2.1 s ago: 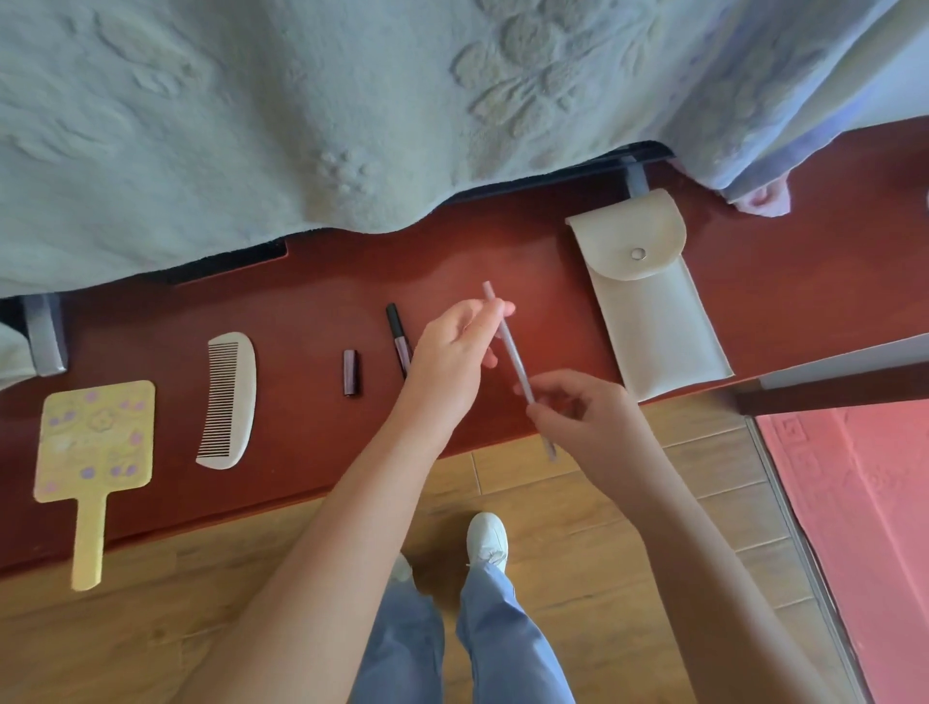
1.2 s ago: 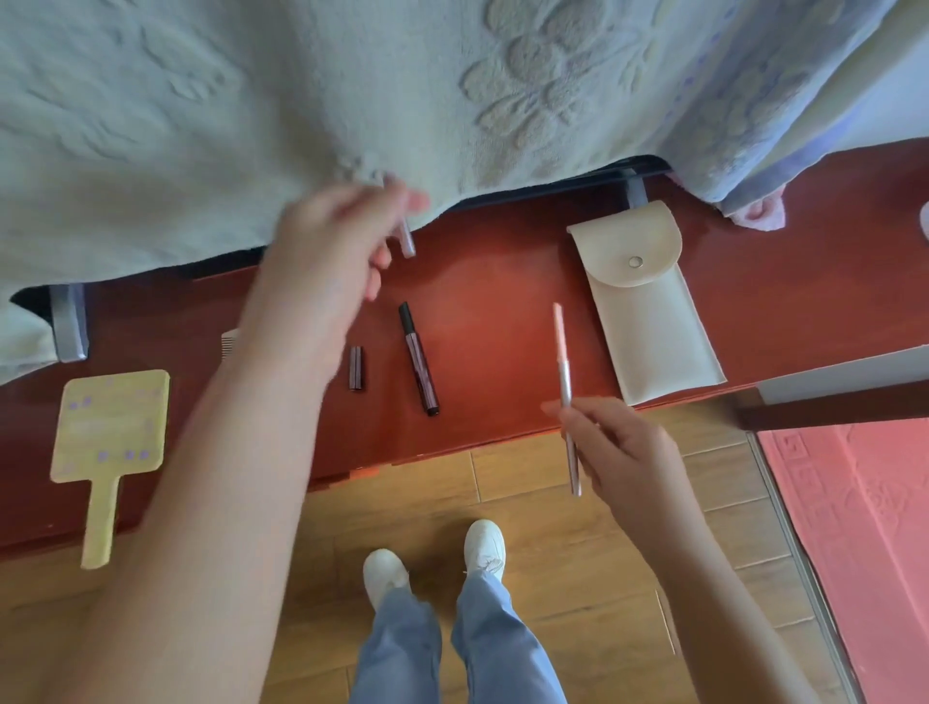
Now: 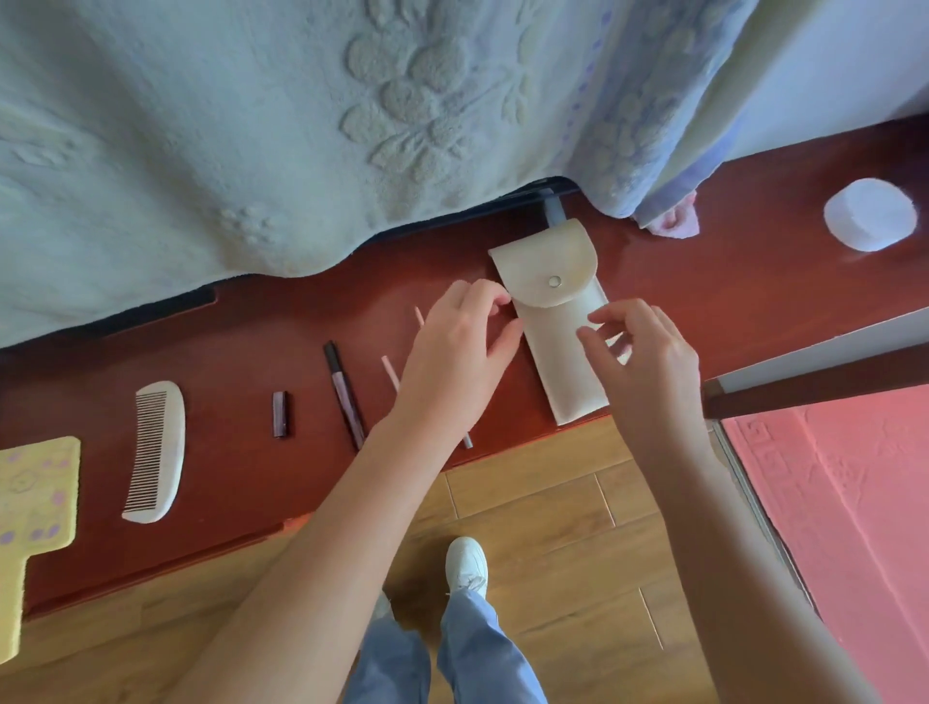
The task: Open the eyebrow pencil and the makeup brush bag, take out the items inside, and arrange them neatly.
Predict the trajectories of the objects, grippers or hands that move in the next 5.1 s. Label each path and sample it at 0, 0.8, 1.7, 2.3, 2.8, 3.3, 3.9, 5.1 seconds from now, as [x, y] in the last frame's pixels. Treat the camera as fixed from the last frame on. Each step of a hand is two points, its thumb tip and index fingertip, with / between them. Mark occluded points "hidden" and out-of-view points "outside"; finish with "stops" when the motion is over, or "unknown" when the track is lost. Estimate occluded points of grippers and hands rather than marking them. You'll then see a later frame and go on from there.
cream makeup brush pouch: [562, 322] [562, 365] [588, 509] [550, 594] [538, 638] [555, 666] [465, 520] [531, 479]
plastic-wrapped makeup brushes: hidden hidden [604, 387] [573, 438] [589, 461] [577, 453] [588, 299] [496, 294]
left hand: [517, 320]/[503, 300] [563, 334]/[542, 289] [581, 514]/[583, 323] [568, 535]/[572, 396] [559, 580]/[579, 485] [576, 620]/[579, 486] [474, 483]/[472, 400] [537, 401]/[493, 309]
right hand: [584, 328]/[592, 319] [601, 324]/[621, 289] [667, 223]/[682, 208] [582, 466]/[585, 442] [610, 423]/[619, 433] [602, 473]/[580, 438] [628, 246]/[629, 238] [565, 363]/[535, 346]

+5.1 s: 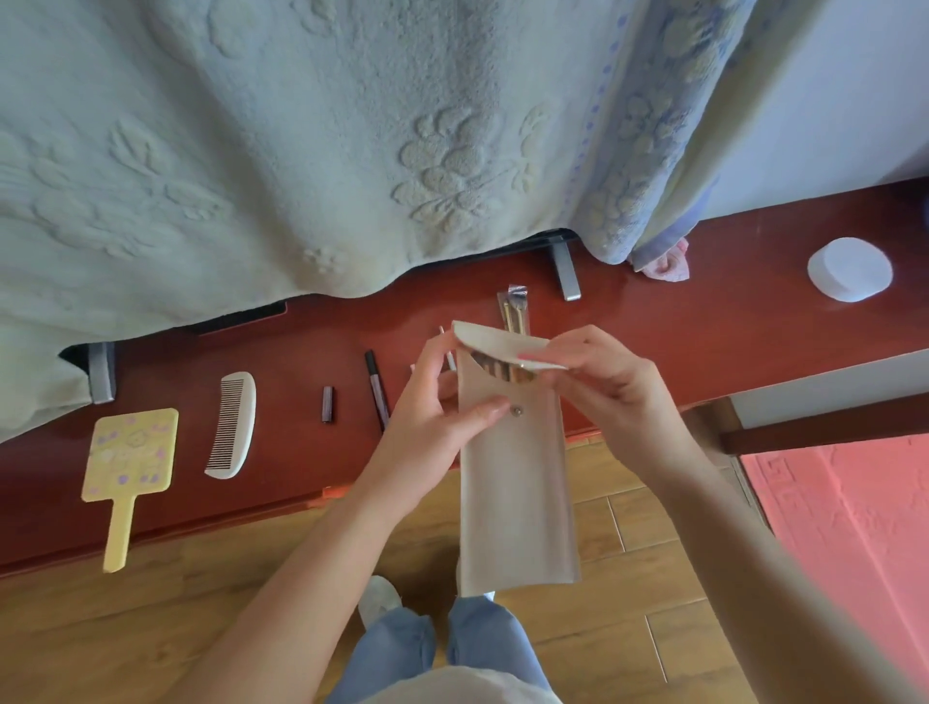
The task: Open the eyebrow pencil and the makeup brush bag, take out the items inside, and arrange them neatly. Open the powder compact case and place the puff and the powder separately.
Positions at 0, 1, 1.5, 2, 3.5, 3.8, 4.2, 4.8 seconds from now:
cream makeup brush pouch: [514, 457] [526, 475] [535, 470] [536, 416] [577, 351] stops
left hand: [520, 398]/[494, 329] [529, 432]/[490, 376] [538, 433]/[497, 371] [506, 388]/[476, 339] [900, 577]/[883, 420] outside outside outside/[924, 253]
right hand: [544, 372]/[521, 358] [525, 444]/[573, 387] [535, 446]/[522, 415] [571, 462]/[567, 451] [916, 596]/outside outside outside outside

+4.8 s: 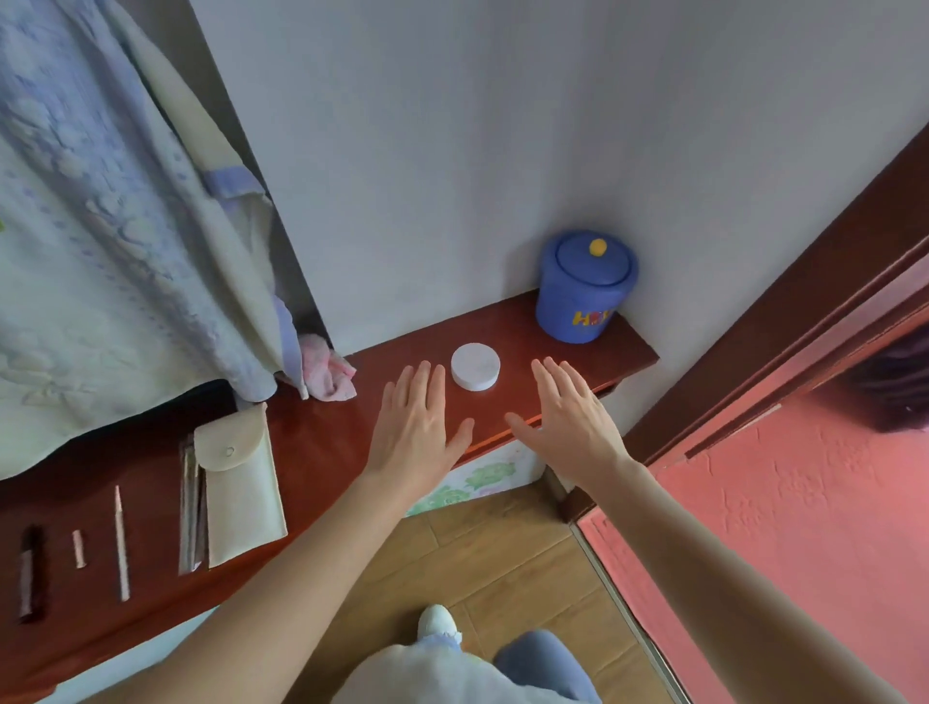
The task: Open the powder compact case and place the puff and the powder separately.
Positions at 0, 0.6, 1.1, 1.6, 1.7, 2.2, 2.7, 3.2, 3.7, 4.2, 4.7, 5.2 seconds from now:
round white powder compact: [475, 366] [475, 366] [479, 369] [503, 337] [503, 336] [508, 331] [507, 335] [517, 347] [528, 349] [507, 349] [487, 356] [388, 419]
left hand: [468, 416]/[433, 364] [475, 400]/[443, 375] [485, 406]/[444, 370] [527, 370]/[490, 310] [526, 370]/[492, 305] [533, 364]/[498, 297] [537, 372]/[492, 304] [544, 368]/[500, 311] [515, 353]/[504, 307] [488, 351]/[482, 314] [484, 379]/[443, 329] [375, 447]/[341, 398]
right hand: [505, 408]/[537, 352] [485, 379]/[483, 334] [486, 396]/[468, 348] [504, 363]/[482, 309] [506, 361]/[484, 306] [511, 343]/[489, 301] [541, 258]/[508, 283] [537, 274]/[501, 295] [546, 282]/[512, 302] [520, 358]/[506, 307] [502, 395]/[487, 327] [397, 453]/[389, 395]

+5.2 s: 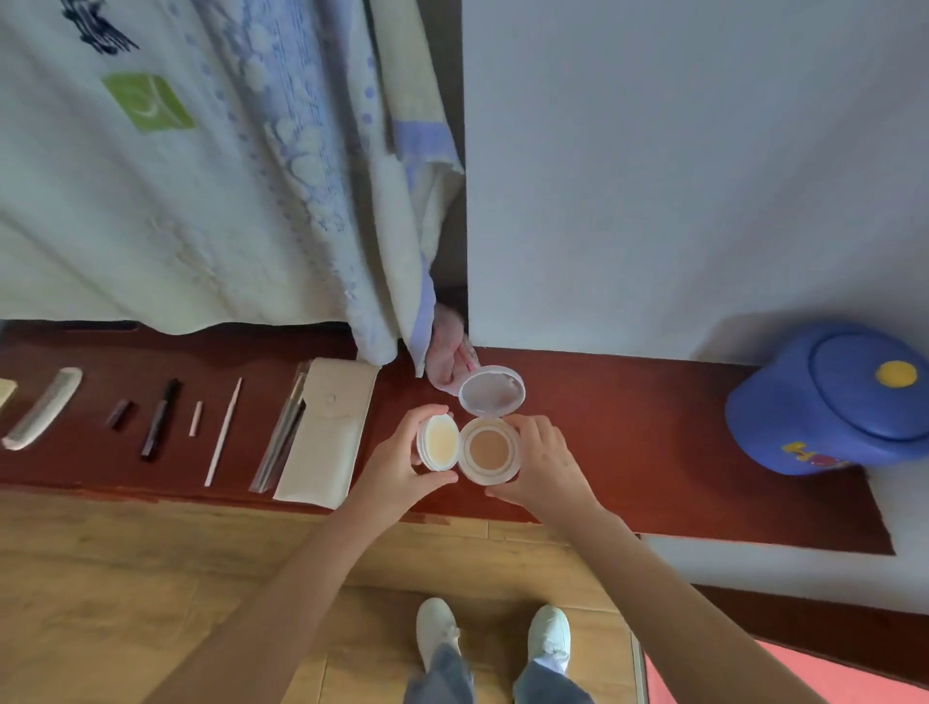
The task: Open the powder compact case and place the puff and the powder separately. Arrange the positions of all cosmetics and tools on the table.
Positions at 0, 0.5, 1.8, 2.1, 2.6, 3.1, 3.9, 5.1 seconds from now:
round white powder compact: [489, 450] [447, 440] stops
left hand: [461, 478]/[450, 409] [412, 456]/[402, 389] [156, 645]/[90, 585] outside outside outside outside outside/[6, 391]
right hand: [482, 490]/[503, 419] [438, 468]/[462, 414] [158, 650]/[210, 501] outside/[48, 658] outside outside outside [46, 438]/[50, 414]

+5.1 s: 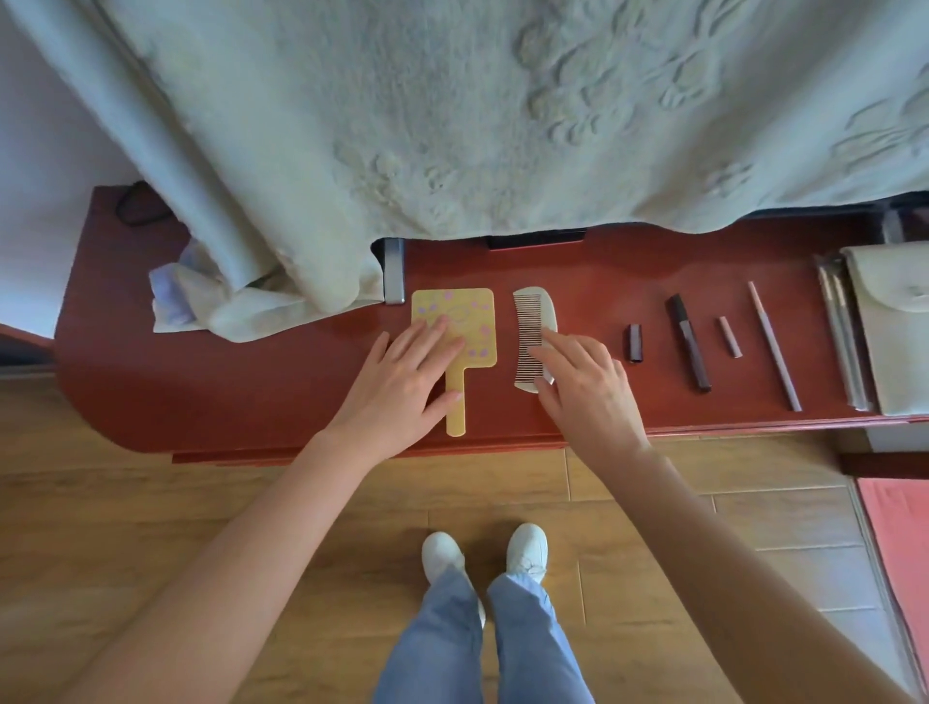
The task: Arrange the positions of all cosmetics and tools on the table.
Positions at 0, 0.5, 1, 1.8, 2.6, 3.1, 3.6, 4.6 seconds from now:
slim pink eyebrow pencil: [775, 347] [775, 347] [775, 347] [775, 347] [774, 347] [768, 345] [708, 348] [686, 333]
small pink pencil cap: [730, 337] [730, 337] [730, 337] [730, 337] [727, 336] [723, 347] [649, 343] [646, 338]
short dark purple cap: [634, 343] [634, 343] [632, 345] [574, 336] stops
black and purple makeup pen: [690, 343] [690, 343] [683, 342] [609, 339] stops
left hand: [458, 391]/[459, 338] [528, 375]/[524, 328] [627, 360]/[633, 327] [571, 362]/[575, 308] [727, 360]/[729, 313] [735, 367]/[723, 326] [658, 369]/[658, 315] [678, 355]/[664, 307]
right hand: [544, 386]/[536, 358] [621, 374]/[618, 343] [697, 399]/[704, 362] [609, 390]/[614, 362] [777, 396]/[787, 372] [764, 398]/[777, 373] [708, 409]/[725, 378] [704, 401]/[724, 369]

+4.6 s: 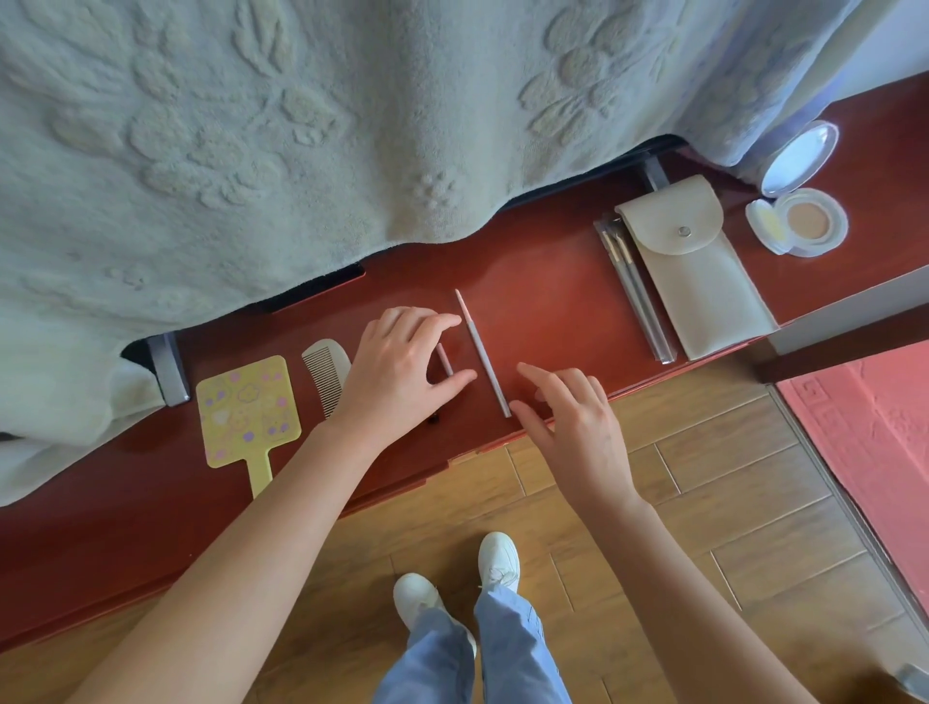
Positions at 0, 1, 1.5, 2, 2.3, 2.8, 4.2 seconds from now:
cream makeup brush pouch: [697, 267] [697, 267] [697, 267] [697, 267] [697, 267] [682, 269] [575, 299]
plastic-wrapped makeup brushes: [636, 289] [624, 280] [521, 320] stops
left hand: [471, 369]/[451, 322] [624, 339]/[636, 310] [522, 374]/[533, 348] [600, 352]/[582, 297] [720, 323]/[671, 269] [714, 340]/[670, 280] [777, 301]/[719, 243]
right hand: [517, 404]/[526, 365] [651, 347]/[648, 331] [547, 389]/[543, 372] [654, 357]/[667, 324] [764, 322]/[779, 289] [728, 337]/[730, 287] [810, 307]/[823, 254]

